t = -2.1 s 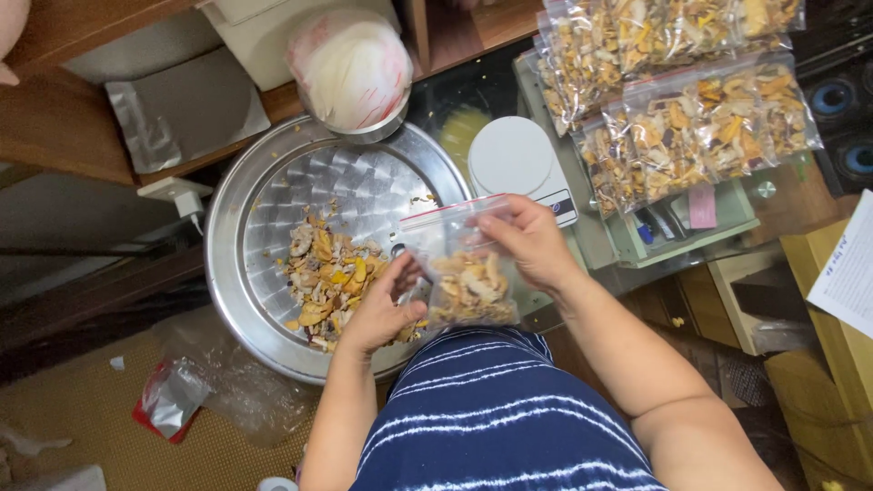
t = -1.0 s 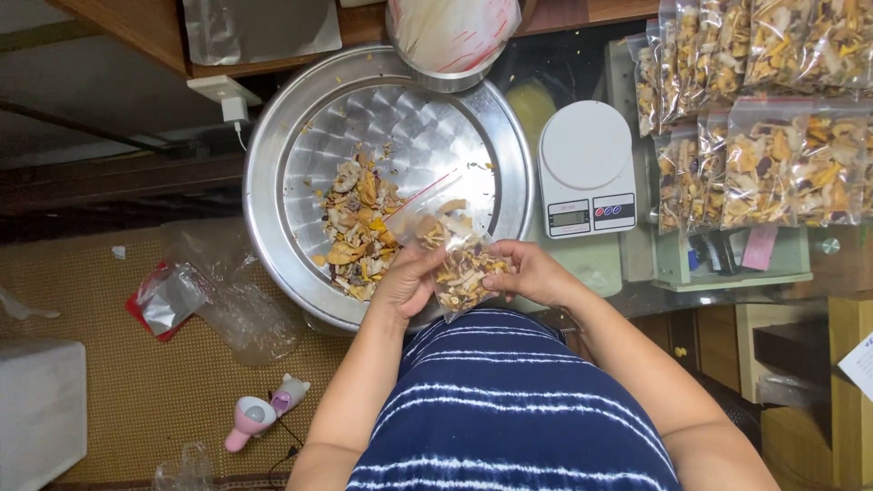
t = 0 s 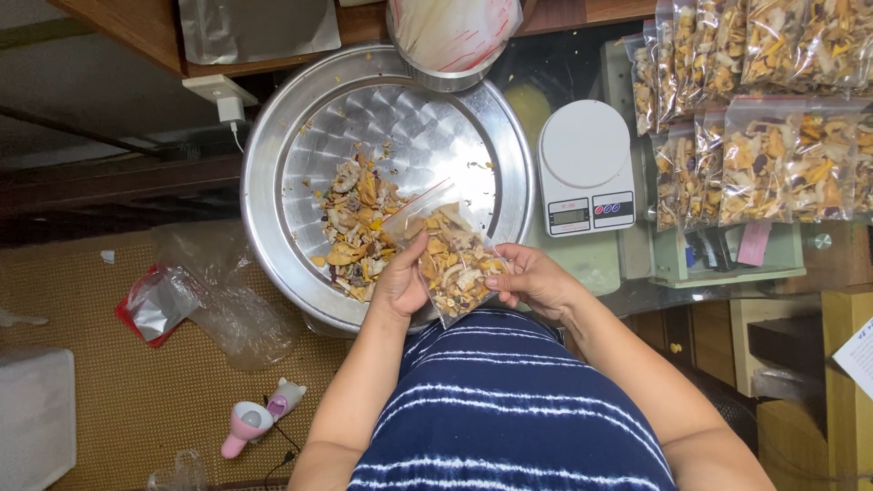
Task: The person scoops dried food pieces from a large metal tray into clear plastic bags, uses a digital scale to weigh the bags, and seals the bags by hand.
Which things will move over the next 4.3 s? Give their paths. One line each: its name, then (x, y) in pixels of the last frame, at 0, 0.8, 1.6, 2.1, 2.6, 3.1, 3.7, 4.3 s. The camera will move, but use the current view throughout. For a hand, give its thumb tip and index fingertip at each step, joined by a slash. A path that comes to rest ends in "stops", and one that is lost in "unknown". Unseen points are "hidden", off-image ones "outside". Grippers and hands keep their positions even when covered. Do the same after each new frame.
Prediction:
filled clear zip bag of dried food: (447, 254) (438, 246) (726, 208) (823, 153) (839, 149) (851, 150) stops
left hand: (425, 237)/(439, 228) (429, 239)/(437, 224) (481, 201)/(504, 207) (506, 214)/(519, 213) (512, 220)/(517, 215) (384, 260)/(388, 250) (335, 271)/(327, 260) (327, 285)/(331, 278)
right hand: (489, 281)/(484, 257) (464, 291)/(467, 280) (762, 244)/(763, 228) (846, 179)/(848, 173) (858, 180)/outside (786, 144)/(807, 125) (500, 177)/(508, 174) (455, 6)/outside

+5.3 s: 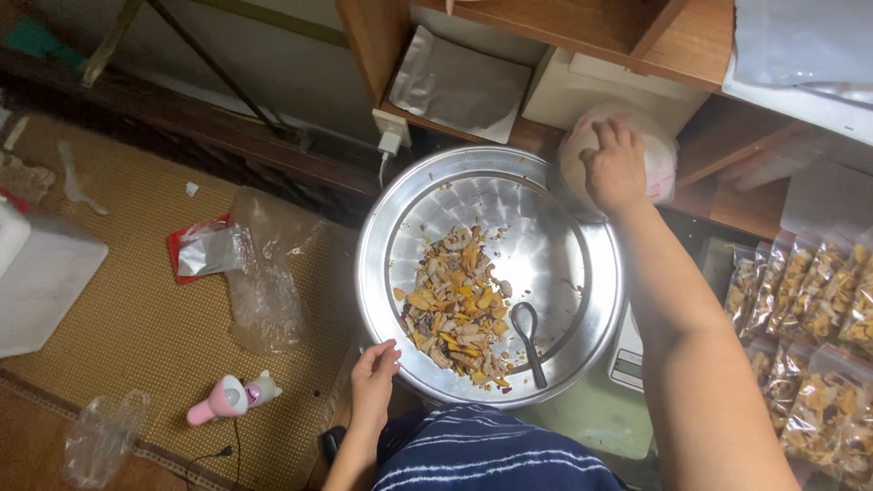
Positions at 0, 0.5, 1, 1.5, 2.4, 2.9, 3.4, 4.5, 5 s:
clear zip bag with red seal: hidden (600, 200) (475, 343) (378, 338) (419, 358) (379, 366) (389, 377) (438, 372) (434, 370)
short metal spoon: (529, 338) (529, 338) (529, 338) (529, 338) (529, 338) (547, 356) (570, 337) (508, 344) (484, 339)
left hand: (392, 352)/(397, 344) (400, 350)/(401, 338) (418, 341)/(435, 349) (374, 323)/(365, 339) (388, 349)/(412, 341) (389, 339)/(406, 335) (402, 347)/(418, 339) (435, 344)/(447, 332) (420, 339)/(435, 322)
right hand: (587, 162)/(585, 157) (688, 191)/(709, 186) (575, 328)/(584, 326) (451, 359)/(469, 332) (442, 363)/(444, 350) (543, 387)/(570, 376) (585, 374)/(588, 364) (545, 375)/(543, 365) (521, 370)/(515, 354)

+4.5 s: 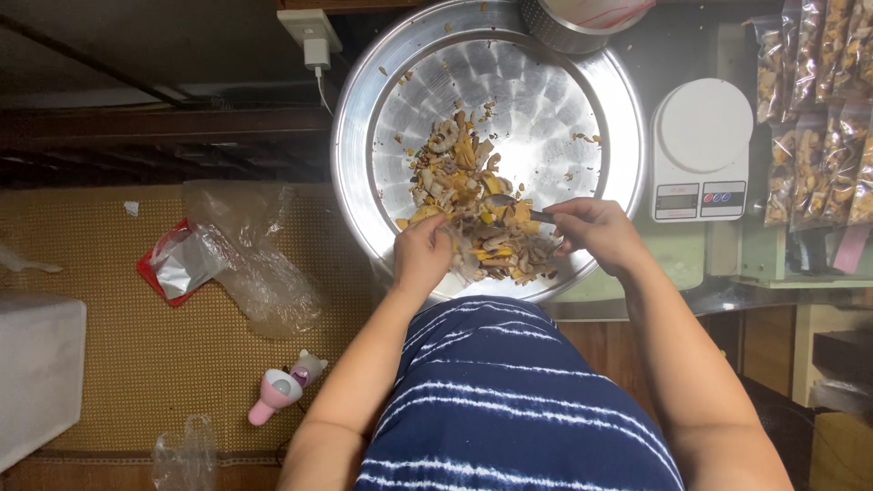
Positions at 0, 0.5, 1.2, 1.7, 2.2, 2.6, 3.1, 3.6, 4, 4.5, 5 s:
clear zip bag with red seal: (454, 259) (449, 258) (423, 261) (438, 255) (461, 251) (458, 250) (451, 258) (456, 254) (467, 255) (471, 265) (471, 265)
short metal spoon: (510, 207) (484, 208) (456, 115) (500, 173) (515, 211) (480, 213) (486, 113) (520, 192) (522, 216) (507, 238) (504, 251)
left hand: (440, 235)/(447, 219) (423, 235)/(431, 213) (397, 248)/(400, 225) (413, 241)/(415, 217) (442, 233)/(443, 206) (434, 239)/(425, 204) (425, 249)/(416, 216) (429, 245)/(421, 210) (441, 244)/(437, 211) stops
right hand: (558, 218)/(552, 210) (535, 218)/(524, 206) (495, 118)/(488, 111) (535, 167)/(527, 165) (552, 201)/(541, 199) (532, 222)/(521, 208) (527, 122)/(521, 109) (557, 195)/(547, 189) (567, 212)/(559, 209) (554, 235)/(544, 227) (560, 243)/(548, 235)

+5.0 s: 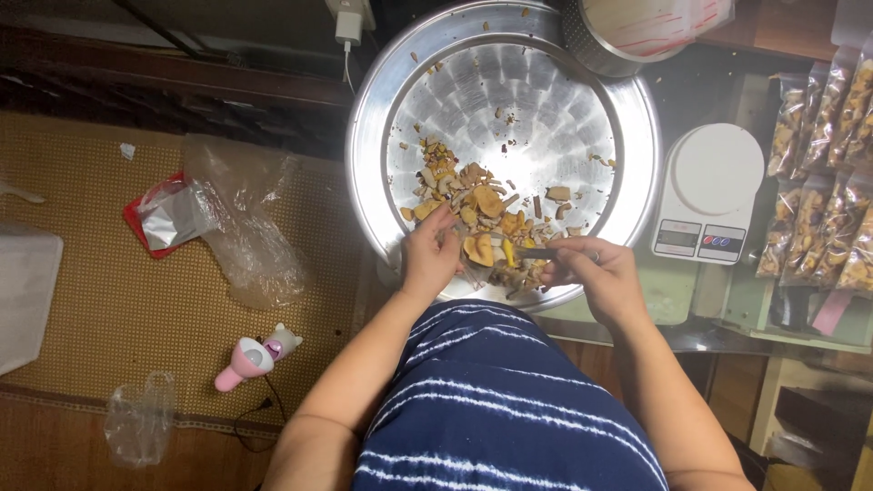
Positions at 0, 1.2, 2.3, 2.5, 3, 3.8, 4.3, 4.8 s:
clear zip bag with red seal: (469, 262) (450, 251) (471, 255) (453, 245) (447, 243) (468, 239) (474, 239) (405, 230)
short metal spoon: (507, 251) (542, 257) (493, 237) (578, 192) (523, 217) (531, 216) (487, 251) (578, 178)
left hand: (448, 236)/(447, 203) (423, 238)/(423, 197) (453, 240)/(456, 197) (433, 232)/(431, 194) (419, 230)/(416, 191) (446, 224)/(444, 188) (452, 226)/(453, 186) (370, 222)/(369, 173)
right hand: (562, 252)/(551, 242) (576, 254)/(569, 249) (529, 266)/(521, 248) (619, 225)/(614, 211) (556, 242)/(552, 231) (584, 232)/(574, 223) (511, 272)/(496, 258) (604, 207)/(605, 192)

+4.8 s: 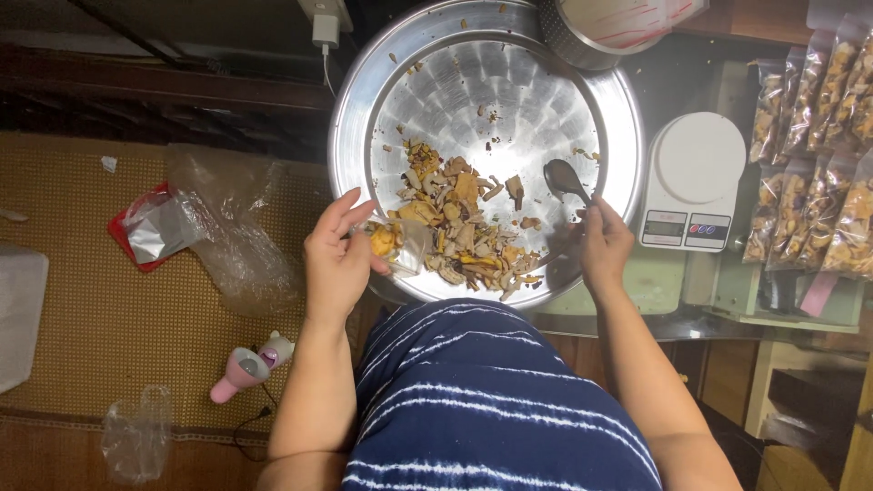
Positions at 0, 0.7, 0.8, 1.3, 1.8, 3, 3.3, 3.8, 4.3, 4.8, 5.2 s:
clear zip bag with red seal: (396, 245) (413, 250) (420, 249) (460, 245) (446, 243) (442, 250) (453, 256) (440, 246) (434, 237) (436, 232) (433, 267)
short metal spoon: (567, 181) (506, 213) (507, 213) (517, 220) (530, 180) (526, 213) (487, 226) (527, 191) (502, 209) stops
left hand: (360, 239)/(356, 190) (377, 242)/(376, 194) (388, 240)/(387, 194) (430, 227)/(428, 186) (415, 232)/(413, 191) (412, 238)/(410, 196) (418, 237)/(419, 194) (411, 237)/(406, 193) (391, 235)/(386, 179) (377, 211)/(381, 173) (366, 220)/(386, 204)
right hand: (594, 210)/(595, 195) (536, 212)/(527, 207) (545, 212)/(536, 206) (573, 215)/(560, 207) (588, 195)/(578, 184) (581, 203)/(570, 202) (532, 229)/(521, 220) (571, 209)/(567, 201) (491, 261)/(489, 223) (496, 265)/(490, 265) (501, 269)/(491, 262)

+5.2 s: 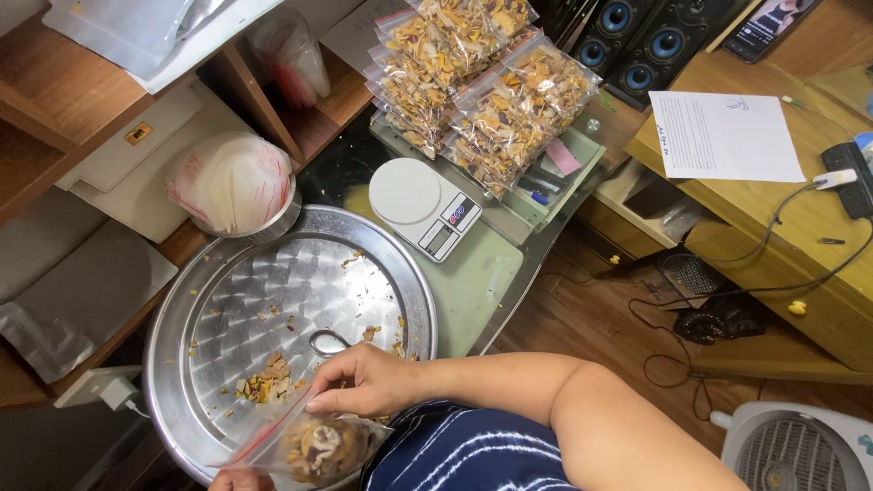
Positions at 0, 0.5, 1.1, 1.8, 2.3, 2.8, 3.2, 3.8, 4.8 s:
clear zip bag with red seal: (314, 443) (316, 439) (324, 437) (337, 444) (345, 443) (358, 428) (370, 421) (384, 411) (421, 202)
left hand: (256, 462)/(263, 433) (258, 471)/(262, 438) (295, 465)/(288, 452) (329, 460)/(320, 445) (334, 457)/(320, 441) (338, 446)/(327, 426) (346, 422)/(338, 415) (348, 417)/(349, 419) (278, 442)/(274, 447)
right hand: (319, 409)/(313, 411) (325, 408)/(321, 407) (336, 431)/(326, 421) (338, 441)/(334, 435) (335, 443)/(333, 437) (344, 433)/(340, 421) (348, 418)/(346, 410) (353, 416)/(353, 412) (463, 209)/(458, 204)

